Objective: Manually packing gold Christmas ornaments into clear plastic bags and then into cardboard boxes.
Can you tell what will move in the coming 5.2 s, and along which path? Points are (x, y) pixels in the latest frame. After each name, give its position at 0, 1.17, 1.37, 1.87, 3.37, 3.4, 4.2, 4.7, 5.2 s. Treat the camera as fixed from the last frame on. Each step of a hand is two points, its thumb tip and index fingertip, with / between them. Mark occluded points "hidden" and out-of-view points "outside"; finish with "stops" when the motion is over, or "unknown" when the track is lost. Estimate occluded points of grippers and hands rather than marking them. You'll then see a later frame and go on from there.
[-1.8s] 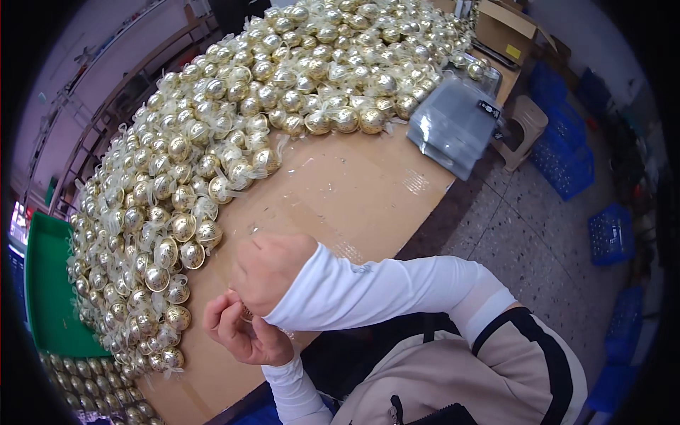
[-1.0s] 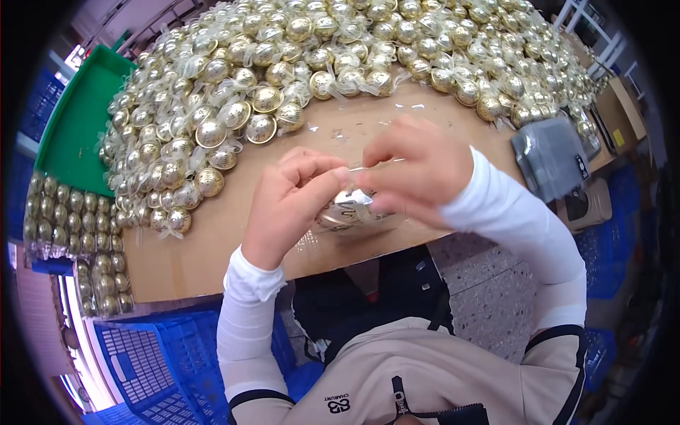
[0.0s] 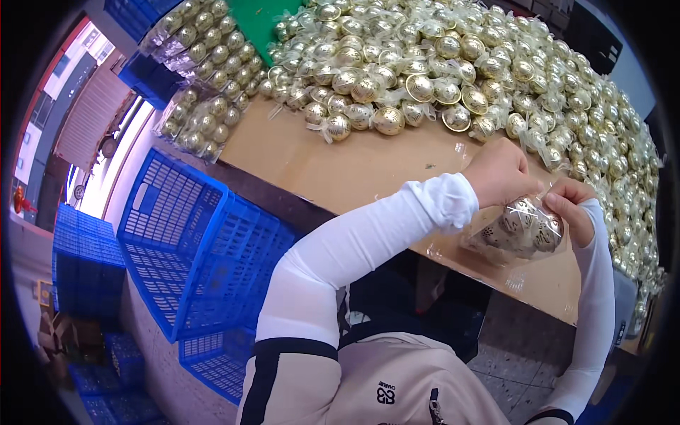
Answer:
clear plastic box filled with gold ornaments: (517, 228) (199, 126) (217, 123) (227, 124) stops
clear plastic box with black barcode label: hidden hidden hidden (615, 304) (485, 276) (484, 277) (498, 223) (480, 226) (464, 292)
left hand: (536, 190)/(517, 193) (180, 141)/(175, 116) (198, 118)/(197, 108) (245, 122)/(243, 111) (493, 263)/(485, 264) (493, 262)/(484, 264) (488, 229)/(498, 222) (464, 229)/(472, 221) (469, 273)/(464, 274)
right hand: (551, 202)/(546, 204) (430, 246)/(423, 229) (455, 267)/(452, 243) (619, 311)/(638, 323) (545, 268)/(549, 257) (544, 271)/(548, 261) (520, 296)/(522, 282) (513, 305)/(512, 301) (535, 293)/(566, 274)

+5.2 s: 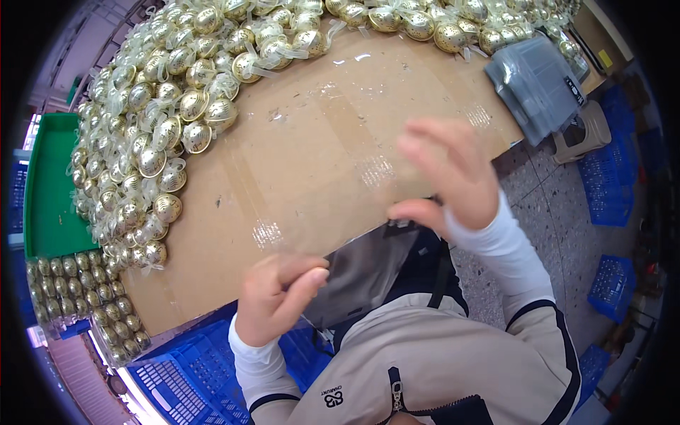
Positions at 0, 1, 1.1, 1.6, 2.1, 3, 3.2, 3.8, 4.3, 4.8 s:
clear plastic box with black barcode label: (361, 250) (343, 211) (316, 164) (340, 173) (346, 179) (388, 244) (384, 240) (348, 267) (348, 282) (340, 282)
left hand: (312, 273)/(313, 274) (324, 246)/(299, 214) (304, 202)/(281, 181) (332, 185)/(315, 150) (358, 189)/(323, 146) (348, 276)/(313, 185) (351, 288)/(318, 197) (320, 283)/(286, 234) (269, 279)/(298, 252) (268, 291)/(297, 252)
right hand: (408, 210)/(425, 150) (493, 145)/(455, 119) (444, 155)/(447, 86) (365, 150)/(364, 108) unknown

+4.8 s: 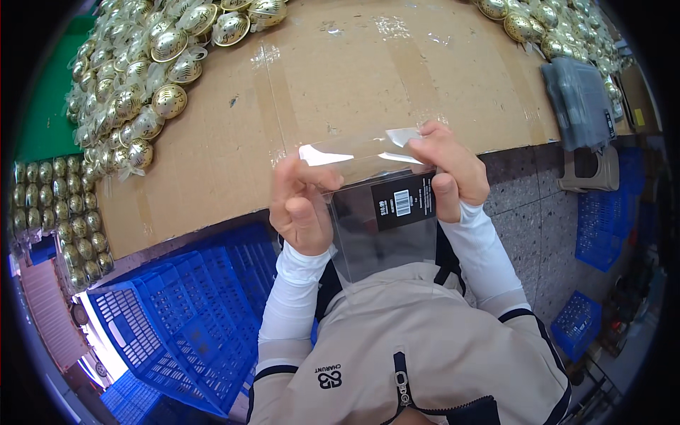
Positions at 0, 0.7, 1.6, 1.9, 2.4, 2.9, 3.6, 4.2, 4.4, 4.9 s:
clear plastic box with black barcode label: (377, 212) (390, 215) (380, 233) (409, 254) (405, 239) (406, 244) (408, 248) (385, 240) (386, 241) (362, 236)
left hand: (283, 205)/(324, 168) (364, 194)/(352, 155) (346, 190)/(347, 184) (374, 214)/(373, 193) (391, 229)/(387, 199) (380, 220)/(383, 200) (384, 220)/(390, 204) (372, 170)/(370, 187) (375, 175)/(369, 186) (285, 173)/(296, 174)
right hand: (446, 177)/(418, 144) (428, 203)/(424, 154) (378, 151)/(386, 133) (410, 192)/(407, 182) (413, 174)/(421, 184) (422, 197)/(428, 189) (424, 203)/(412, 184) (385, 172)/(398, 189) (384, 180)/(396, 192) (442, 290)/(414, 179)

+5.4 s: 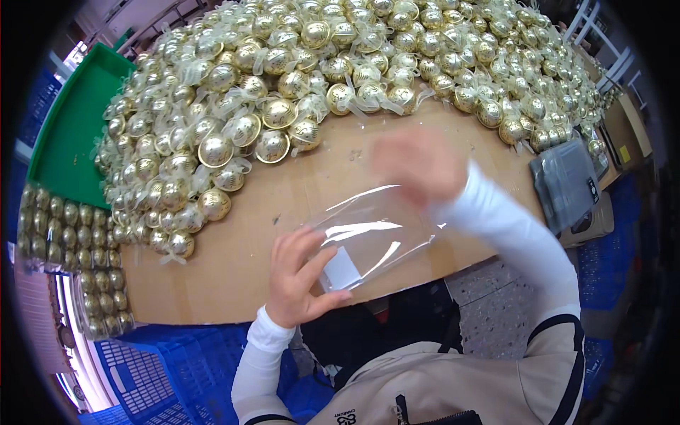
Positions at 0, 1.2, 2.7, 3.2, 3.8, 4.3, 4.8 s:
clear plastic box with black barcode label: (372, 239) (366, 224) (362, 222) (360, 221) (360, 223) (361, 222) (368, 222)
gold bell ornament with ribbon: (371, 97) (458, 148) (330, 219) (316, 217) stops
gold bell ornament with ribbon: (340, 99) (340, 99) (340, 99) (340, 99) (340, 99) (371, 108) (470, 161)
left hand: (346, 286)/(332, 247) (320, 273)/(311, 242) (334, 264)/(316, 234) (335, 264)/(322, 234) (337, 262)/(320, 232) (335, 264)/(320, 235) (323, 257)/(311, 227)
right hand: (399, 188)/(377, 159) (458, 172)/(456, 128) (357, 254)/(331, 213) (336, 243)/(328, 214) (409, 114)/(390, 89) (387, 124)/(366, 99) (478, 184)/(467, 141)

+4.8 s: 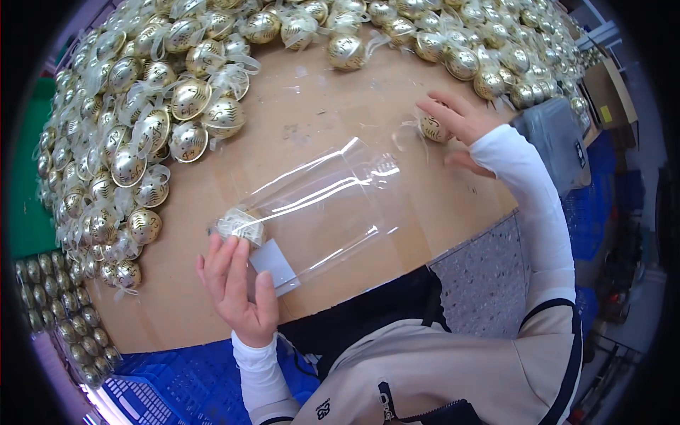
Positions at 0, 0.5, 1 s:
gold bell ornament with ribbon: (435, 125) (432, 155) (334, 232)
left hand: (265, 274)/(244, 242) (249, 275)/(233, 238) (252, 281)/(233, 243)
right hand: (446, 151)/(428, 100) (444, 184)/(421, 132) (363, 249)/(317, 211)

